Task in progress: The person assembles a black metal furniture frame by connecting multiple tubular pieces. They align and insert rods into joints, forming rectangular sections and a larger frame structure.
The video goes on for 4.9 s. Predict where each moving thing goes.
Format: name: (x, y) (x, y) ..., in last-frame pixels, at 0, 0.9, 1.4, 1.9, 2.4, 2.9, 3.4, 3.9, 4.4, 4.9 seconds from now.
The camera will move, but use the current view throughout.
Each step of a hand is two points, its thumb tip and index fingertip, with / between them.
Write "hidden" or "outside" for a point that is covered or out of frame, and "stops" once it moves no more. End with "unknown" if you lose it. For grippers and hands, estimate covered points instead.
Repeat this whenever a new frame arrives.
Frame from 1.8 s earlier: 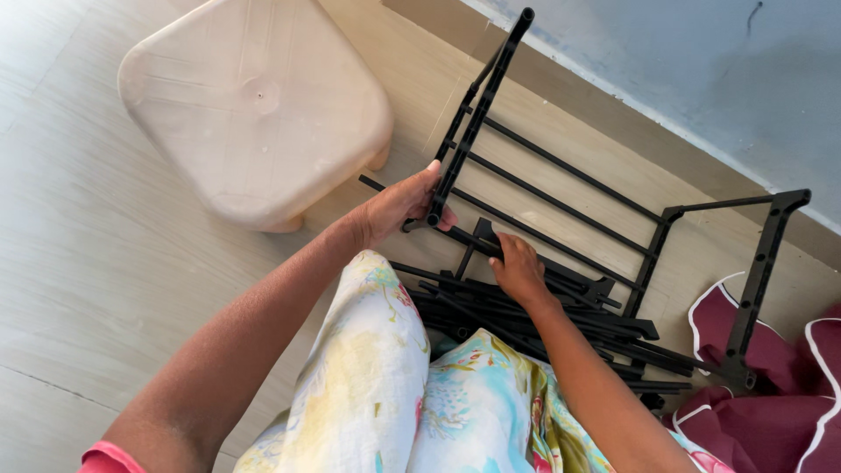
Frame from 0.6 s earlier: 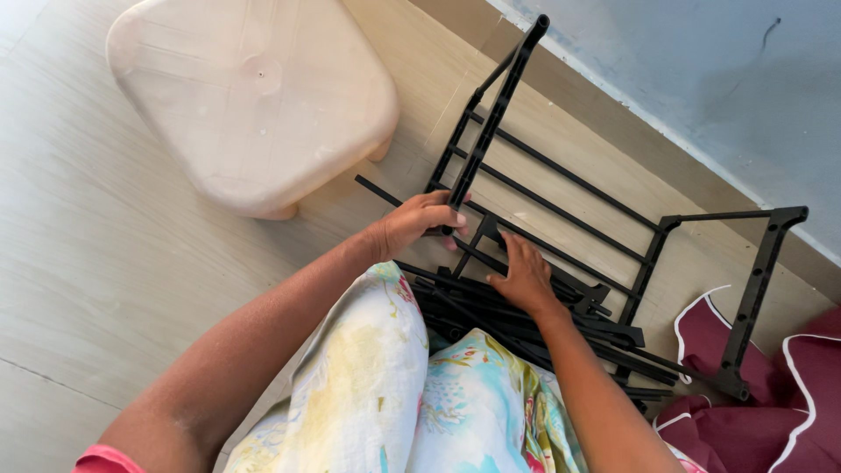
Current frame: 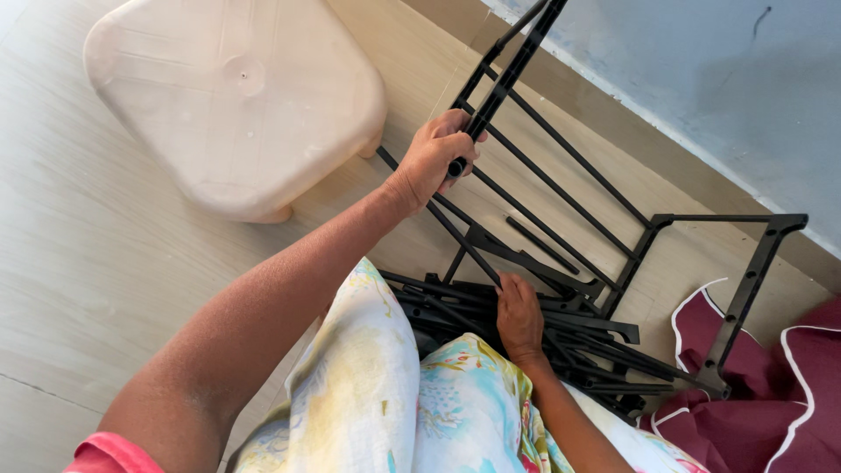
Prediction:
black rack frame with shelf rods: (562, 194) (595, 186) (635, 159) (684, 132) (687, 130) hidden hidden hidden hidden outside
black side bracket with holes: (749, 296) (767, 301) (797, 274) outside outside hidden hidden hidden outside hidden
short black rod: (720, 218) (749, 224) (821, 190) outside outside hidden hidden hidden outside hidden
short black rod: (657, 363) (667, 356) (679, 316) (742, 310) (750, 303) outside hidden outside outside outside
short black rod: (543, 246) (543, 246) (543, 246) (596, 220) (573, 261) outside hidden hidden hidden hidden
left hand: (474, 146)/(481, 141) (500, 131)/(508, 127) (512, 135)/(535, 114) (493, 118)/(502, 127) (480, 134)/(480, 143) unknown
right hand: (503, 289)/(503, 273) (528, 263)/(535, 246) (513, 269)/(518, 247) (573, 244)/(579, 221) (499, 291)/(493, 270) (558, 339)/(570, 307) outside outside unknown

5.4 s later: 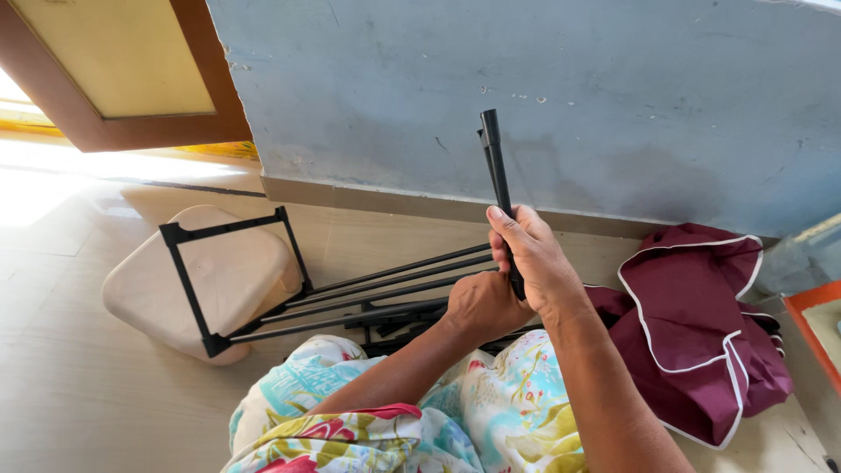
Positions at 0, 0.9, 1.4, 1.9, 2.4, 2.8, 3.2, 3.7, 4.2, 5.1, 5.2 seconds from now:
black rack frame with shelf rods: (381, 289) (393, 305) (402, 285) (404, 319) (406, 308) (402, 294) (400, 297) (395, 301) (393, 288) (399, 298) (397, 299)
black side bracket with holes: (488, 127) (517, 157) (540, 149) (508, 168) (508, 153) (552, 167) (531, 156) (508, 147) (509, 135) (499, 168) (501, 171)
short black rod: hidden (506, 210) (520, 206) (535, 203) (552, 199) (559, 202) (566, 205) (545, 191) (548, 184) (517, 200) (517, 203)
short black rod: (505, 217) (532, 235) (538, 237) (523, 239) (509, 228) (517, 206) (513, 217) (499, 215) (490, 192) (510, 244) (511, 245)
left hand: (537, 297)/(515, 296) (546, 320)/(523, 328) (541, 352)/(513, 337) (554, 340)/(527, 342) (544, 346)/(538, 315) (527, 277)/(528, 297) (542, 295)/(527, 306) (529, 306)/(535, 305) (517, 274)/(504, 280) (548, 314)/(538, 307) (547, 318)/(538, 305)
right hand: (494, 210)/(493, 224) (521, 213)/(530, 249) (548, 222)/(544, 268) (516, 216)/(524, 255) (515, 206)/(511, 248) (519, 184)/(505, 210) (501, 195)/(503, 219) (508, 190)/(494, 229) (494, 172)/(477, 197) (493, 231)/(512, 258) (496, 232)/(516, 261)

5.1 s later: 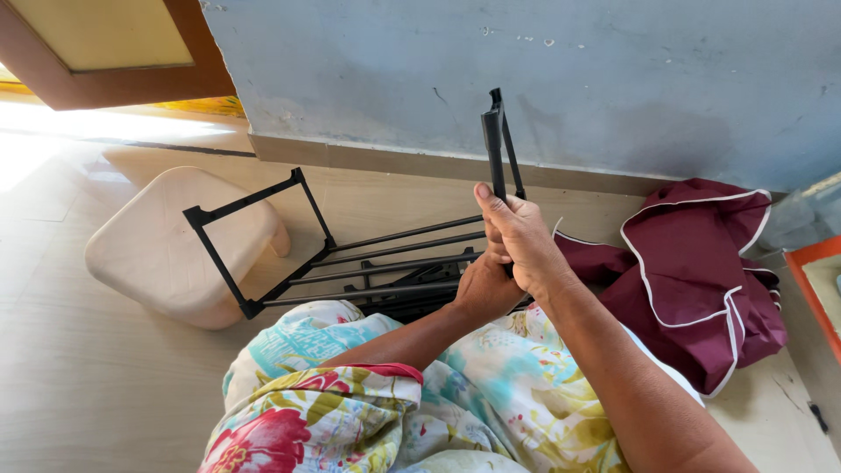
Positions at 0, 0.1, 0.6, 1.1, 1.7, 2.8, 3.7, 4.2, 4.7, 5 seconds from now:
black rack frame with shelf rods: (381, 260) (378, 260) (375, 272) (379, 242) (344, 246) (351, 207) (355, 222) (351, 220) (339, 212) (314, 239)
black side bracket with holes: (493, 118) (495, 121) (498, 124) (529, 117) (523, 97) (552, 84) (519, 110) (501, 132) (498, 144) (454, 192)
short black rod: (511, 155) (511, 158) (495, 161) (513, 152) (470, 103) (495, 77) (481, 97) (468, 108) (447, 81) (385, 87)
short black rod: (501, 204) (502, 204) (513, 207) (532, 208) (562, 205) (569, 207) (557, 237) (533, 264) (503, 261) (483, 259)
left hand: (535, 277)/(525, 270) (534, 282)/(525, 268) (535, 284)/(524, 278) (528, 286)/(519, 284) (555, 274)/(541, 248) (534, 270)/(533, 236) (516, 286)/(508, 276) (476, 289)/(472, 283) (432, 155)/(415, 156) (449, 173)/(442, 156)
right hand: (483, 189)/(502, 219) (487, 190)/(506, 222) (494, 194)/(507, 226) (523, 192)/(537, 230) (545, 188)/(551, 224) (552, 198)/(566, 234) (631, 186)/(552, 190) (538, 203)/(507, 180) (552, 246)/(513, 200) (517, 302)/(481, 239)

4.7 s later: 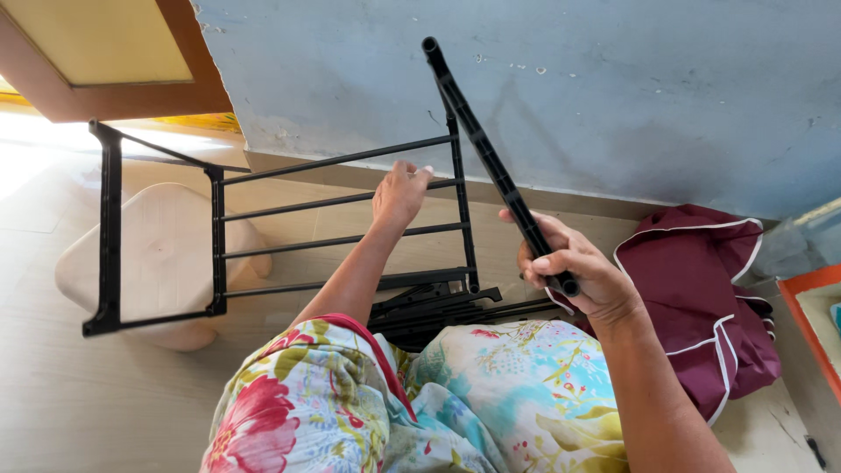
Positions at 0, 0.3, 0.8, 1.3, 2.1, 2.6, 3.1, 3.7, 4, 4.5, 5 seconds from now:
black rack frame with shelf rods: (335, 223) (309, 249) (307, 255) (284, 262) (297, 281) (280, 277) (281, 273) (286, 292) (289, 315) (266, 313) (263, 325)
black side bracket with holes: (493, 164) (450, 207) (465, 291) (465, 303) (504, 333) (535, 300) (539, 306) (568, 295) (582, 289) (567, 346) (592, 286)
short black rod: (447, 102) (387, 106) (377, 177) (393, 201) (444, 224) (492, 217) (513, 232) (510, 216) (523, 216) (578, 239) (701, 198)
short black rod: (495, 276) (476, 273) (528, 297) hidden hidden (483, 248) (472, 268) (460, 268) (470, 274) (419, 333) (470, 220)
left hand: (428, 172)/(412, 172) (444, 189)/(438, 173) (439, 172)/(435, 173) (441, 182)/(451, 184) (412, 185)/(396, 170) (460, 173)/(454, 144) (463, 174)/(464, 144) (461, 178)/(461, 151) (466, 183)/(464, 162) (422, 176)/(423, 145) (446, 245)/(445, 216)
right hand: (542, 263)/(505, 217) (508, 316)/(474, 254) (500, 201)/(470, 228) (394, 194)/(391, 164) (434, 193)/(418, 204) (471, 205)/(482, 221) (494, 204)/(507, 232) (493, 214)/(511, 213) (496, 207)/(513, 205) (560, 215)/(559, 238) (701, 150)/(681, 173)

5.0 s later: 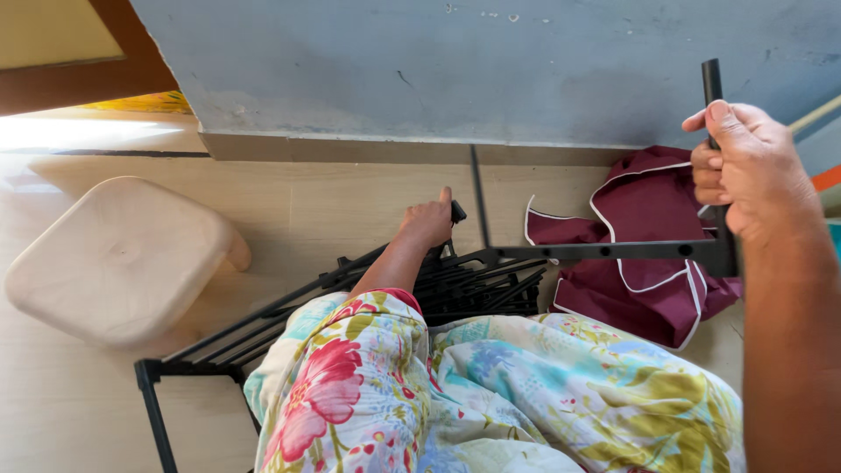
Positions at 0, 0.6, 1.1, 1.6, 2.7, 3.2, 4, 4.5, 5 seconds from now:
black rack frame with shelf rods: (269, 328) (408, 254) stops
black side bracket with holes: (611, 251) (499, 189) (398, 140) (483, 150) (458, 183) (449, 203) (406, 217) (399, 246) (428, 172)
short black rod: (719, 151) (651, 203) (502, 225) (512, 307) (555, 173) (562, 209) (536, 224) (526, 208) (512, 202)
short black rod: (480, 197) (465, 62) (427, 24) (618, 68) (538, 169) (552, 209) (527, 241) (520, 215) (504, 206)
left hand: (447, 225)/(443, 196) (403, 147)/(434, 158) (405, 137)/(414, 146) (482, 149)/(492, 151) (449, 199)/(442, 194) (443, 217)/(433, 210) (477, 195)/(468, 194) (493, 184)/(472, 196) (449, 153)/(443, 171)
right hand: (718, 102)/(696, 128) (684, 182)/(657, 190) (527, 230)/(563, 204) (481, 305)/(502, 301) (538, 169)/(544, 185) (539, 199)/(541, 204) (522, 208)/(510, 231) (500, 195)/(514, 189) (500, 210)/(509, 220)

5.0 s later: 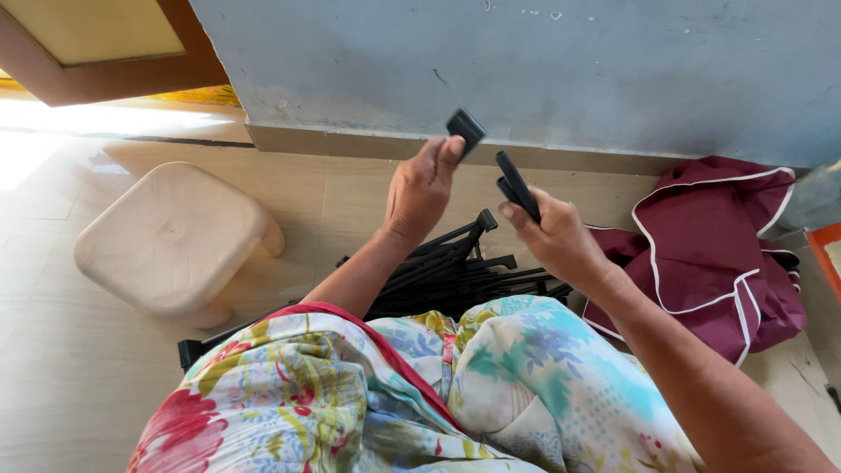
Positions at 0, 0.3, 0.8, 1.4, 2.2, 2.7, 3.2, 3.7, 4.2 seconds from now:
black rack frame with shelf rods: (414, 263) (414, 263) (414, 263) (414, 263) (346, 238) (426, 214) (468, 163) (515, 165) (480, 119)
black side bracket with holes: (440, 164) (429, 169) (483, 279) hidden hidden hidden hidden hidden hidden
short black rod: (528, 200) (535, 217) hidden hidden hidden hidden hidden hidden hidden
left hand: (462, 146)/(456, 164) (457, 131)/(443, 153) (484, 293)/(481, 280) (369, 284)/(383, 261) (298, 131)/(285, 120) (327, 113)/(324, 123) (479, 166)/(454, 109) (493, 157)/(464, 118) (458, 149)/(447, 109)
right hand: (514, 207)/(524, 218) (523, 216)/(534, 209) (502, 287)/(505, 279) (487, 268)/(481, 261) (453, 220)/(455, 207) (531, 198)/(536, 182) (484, 153)/(498, 124) (491, 147)/(500, 125) (470, 137)/(479, 159)

